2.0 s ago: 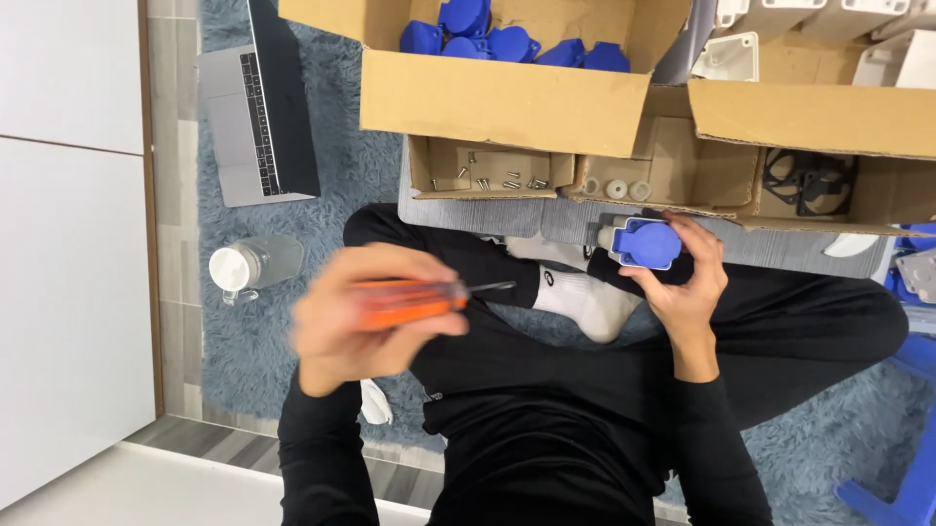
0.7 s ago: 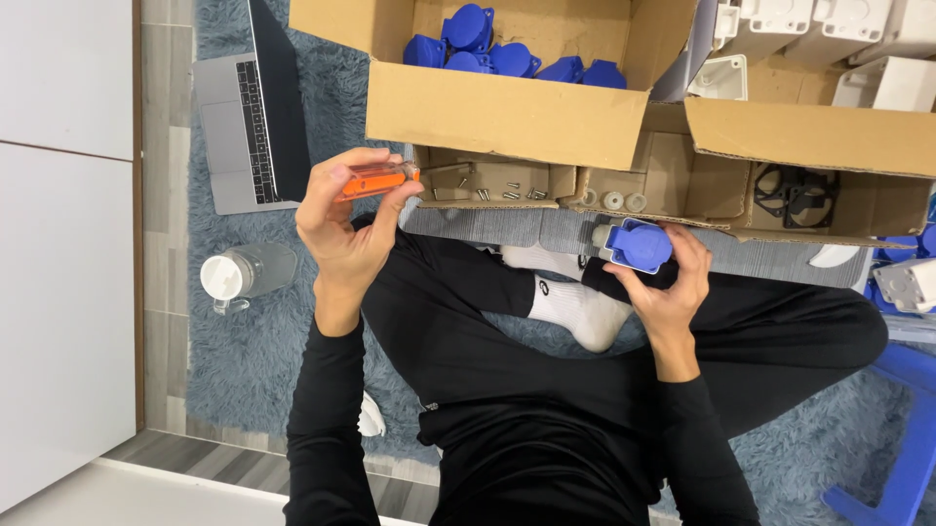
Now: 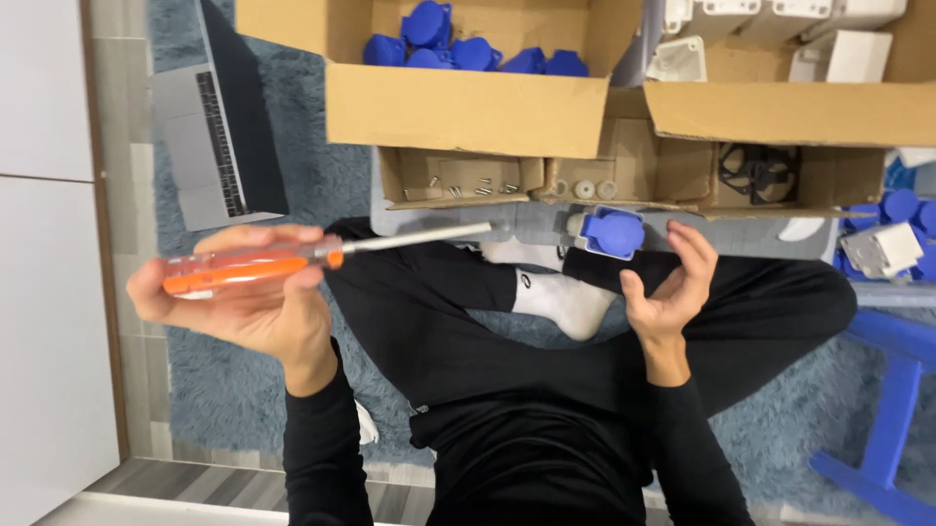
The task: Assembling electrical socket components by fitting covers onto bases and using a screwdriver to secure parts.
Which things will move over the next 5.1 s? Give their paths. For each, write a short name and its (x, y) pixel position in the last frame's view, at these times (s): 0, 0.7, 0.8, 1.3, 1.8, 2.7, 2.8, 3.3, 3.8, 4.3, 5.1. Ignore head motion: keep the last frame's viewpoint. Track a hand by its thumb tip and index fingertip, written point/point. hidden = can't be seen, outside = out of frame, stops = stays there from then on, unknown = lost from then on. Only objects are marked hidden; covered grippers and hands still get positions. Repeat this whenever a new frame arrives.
orange-handled screwdriver: (292, 259) (409, 281) (407, 280) (402, 282) (406, 280) (383, 274) (391, 273) (470, 287) (519, 289) (522, 288) (540, 286)
white socket with blue cover: (611, 232) (611, 232) (611, 232) (611, 232) (611, 232) (611, 232) (607, 224) (561, 234) stops
small metal screw: (499, 226) (578, 288) (579, 289) (588, 293) (584, 291) (567, 264) (566, 259) (575, 256) (582, 252) hidden hidden
left hand: (318, 262)/(163, 266) (431, 299)/(324, 262) (426, 302)/(317, 262) (419, 297)/(308, 258) (418, 287)/(299, 254) (395, 280)/(263, 260) (409, 276)/(275, 256) (492, 299)/(400, 294) (535, 293)/(544, 288) (499, 297)/(543, 311) (530, 339)/(543, 308)
right hand: (621, 269)/(669, 236) (566, 295)/(580, 283) (576, 294)/(585, 285) (586, 301)/(600, 296) (584, 296)/(592, 292) (575, 256)/(627, 219) (572, 245)/(617, 215) (543, 253)/(566, 225) (540, 253)/(565, 226) stops

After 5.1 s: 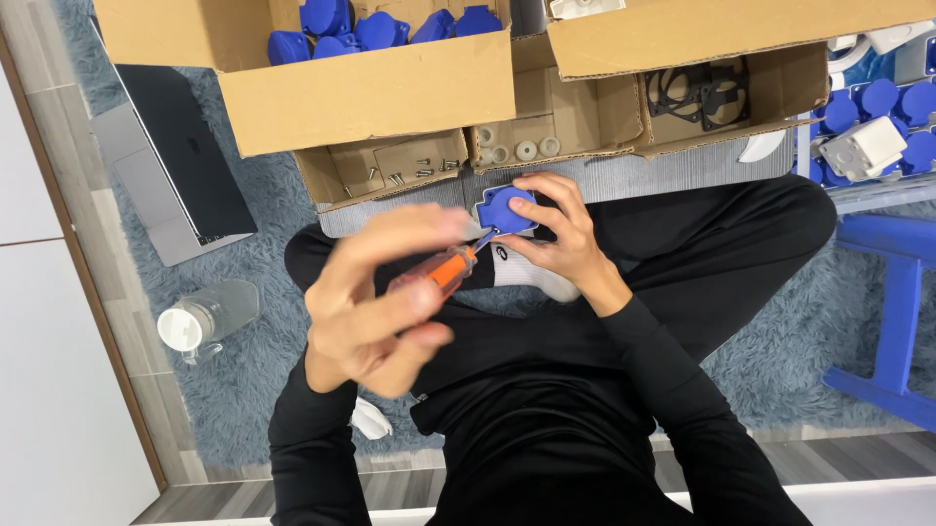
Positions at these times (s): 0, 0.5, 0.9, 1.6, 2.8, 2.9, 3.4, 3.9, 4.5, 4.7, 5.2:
orange-handled screwdriver: (446, 270) (446, 268) (446, 261) (447, 252) (459, 254) (459, 257) (458, 271) (460, 258) (464, 262) (457, 270) (460, 262)
left hand: (454, 325)/(444, 293) (434, 285)/(432, 268) (483, 273)/(435, 258) (489, 270)/(434, 247) (448, 274)/(445, 257) (501, 292)/(448, 258) (453, 278)/(448, 275) (469, 264)/(451, 267) (487, 285)/(449, 270) (438, 272)/(450, 267) (470, 273)/(448, 260)

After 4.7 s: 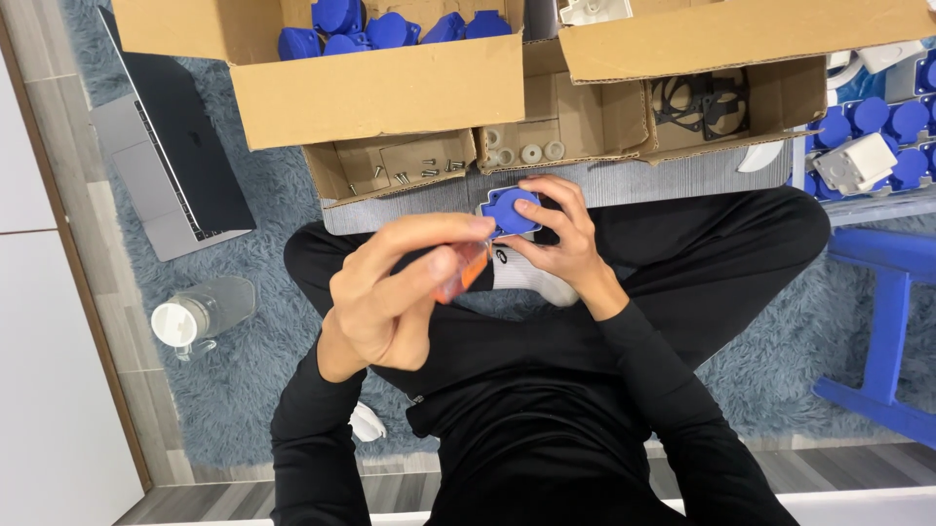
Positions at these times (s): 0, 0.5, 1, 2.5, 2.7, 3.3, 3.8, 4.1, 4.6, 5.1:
orange-handled screwdriver: (467, 264) (469, 256) (507, 317) (468, 237) (479, 238) (470, 241) (468, 241) (491, 263) (199, 327) (224, 264)
left hand: (446, 267)/(462, 259) (477, 269)/(460, 253) (552, 360)/(524, 318) (477, 251)/(462, 209) (482, 251)/(481, 216) (469, 254)/(448, 209) (467, 259)/(481, 190) (484, 268)/(472, 227) (223, 349)/(3, 429) (236, 263)/(80, 325)

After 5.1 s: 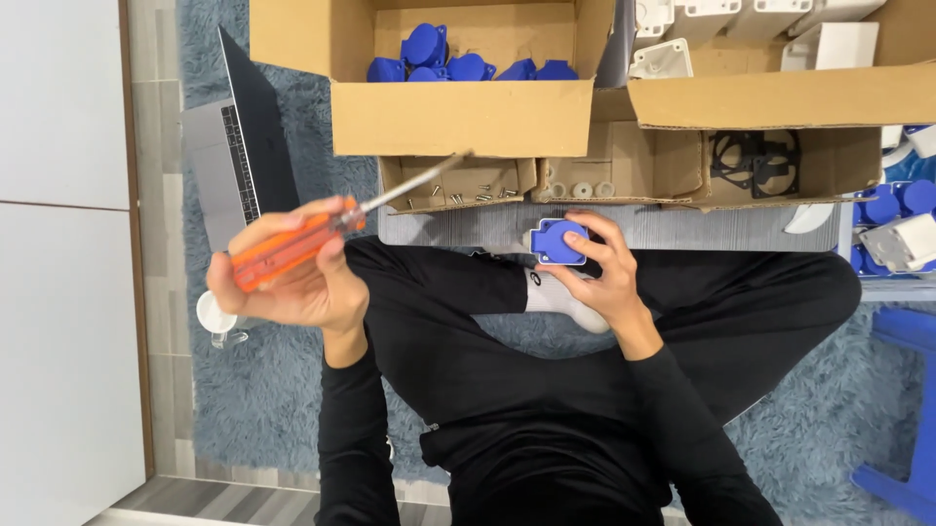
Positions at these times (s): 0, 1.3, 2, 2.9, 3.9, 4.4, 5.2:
orange-handled screwdriver: (322, 234) (376, 206) (368, 235) (394, 308) (512, 321) (536, 352) (562, 406)
small metal screw: hidden hidden (465, 173) (571, 284) (645, 332) (643, 341) (566, 339)
left hand: (329, 236)/(205, 262) (397, 201)/(340, 202) (384, 232)/(310, 249) (389, 317)/(295, 299) (515, 324)/(432, 279) (548, 357)/(450, 329) (576, 385)/(559, 429)
right hand: (541, 260)/(566, 236) (539, 259)/(564, 233) (540, 258)/(566, 232) (555, 285)/(575, 265) (642, 319)/(645, 319) (628, 325)/(630, 328) (552, 323)/(552, 321)

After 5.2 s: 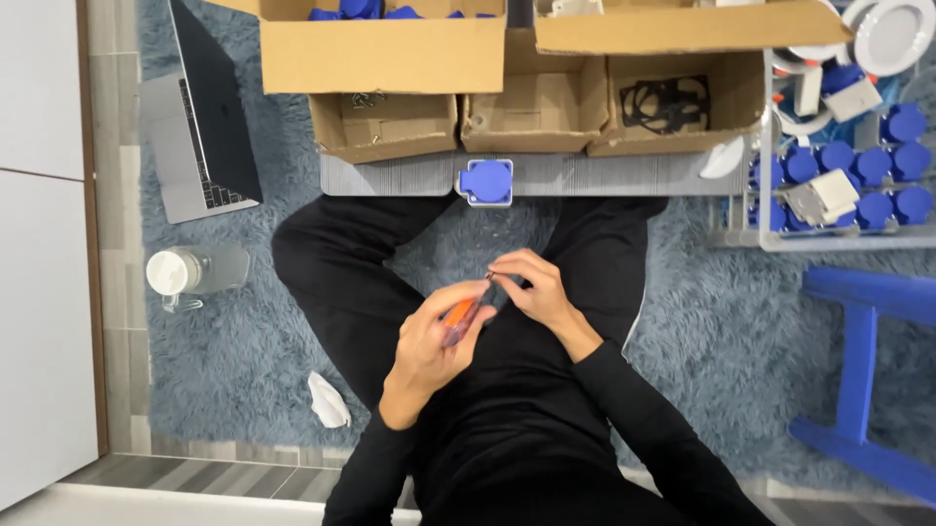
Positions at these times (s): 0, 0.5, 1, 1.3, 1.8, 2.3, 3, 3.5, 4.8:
orange-handled screwdriver: (465, 313) (428, 282) (368, 191) (412, 188) (458, 188) (496, 194) (486, 198) (488, 188) (469, 166)
small metal screw: (490, 273) (506, 261) (458, 160) (472, 151) hidden hidden hidden hidden hidden
left hand: (491, 307)/(443, 314) (462, 293)/(385, 272) (420, 208)/(292, 171) (455, 203)/(435, 170) (471, 214)/(491, 166) (494, 228)/(542, 221) (472, 209)/(512, 178) (517, 238)/(525, 205) (514, 213)/(505, 160)
right hand: (491, 273)/(490, 271) (487, 284)/(497, 258) (479, 206)/(504, 154) (480, 200)/(490, 147) (482, 198)/(489, 146) (491, 199)/(487, 149) (485, 205)/(483, 146) (490, 206)/(485, 150) (491, 213)/(491, 158)

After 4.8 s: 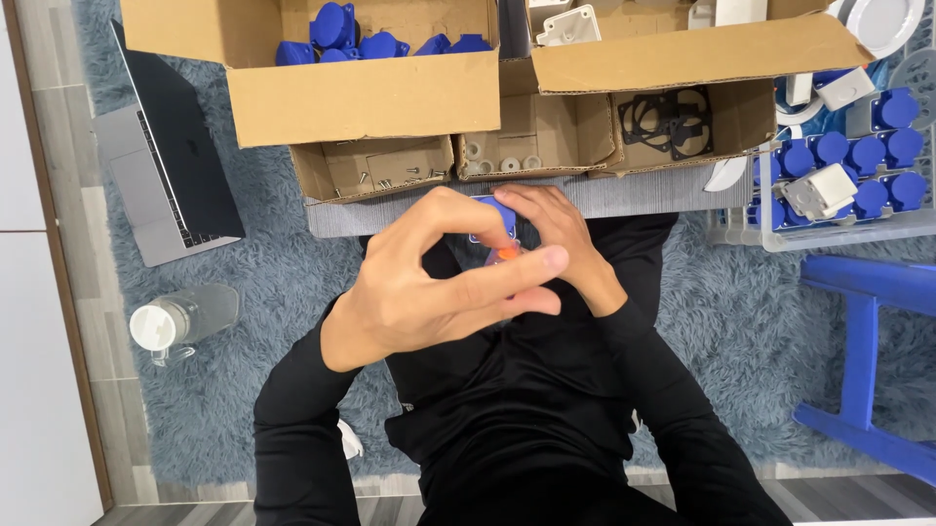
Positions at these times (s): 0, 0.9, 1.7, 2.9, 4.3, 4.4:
orange-handled screwdriver: (507, 257) (507, 272) (503, 279) (522, 284) stops
left hand: (555, 297)/(553, 261) (551, 308)/(550, 279) (550, 308)/(548, 288) (538, 304)/(577, 305) (558, 297)/(535, 266) (546, 301)/(568, 300)

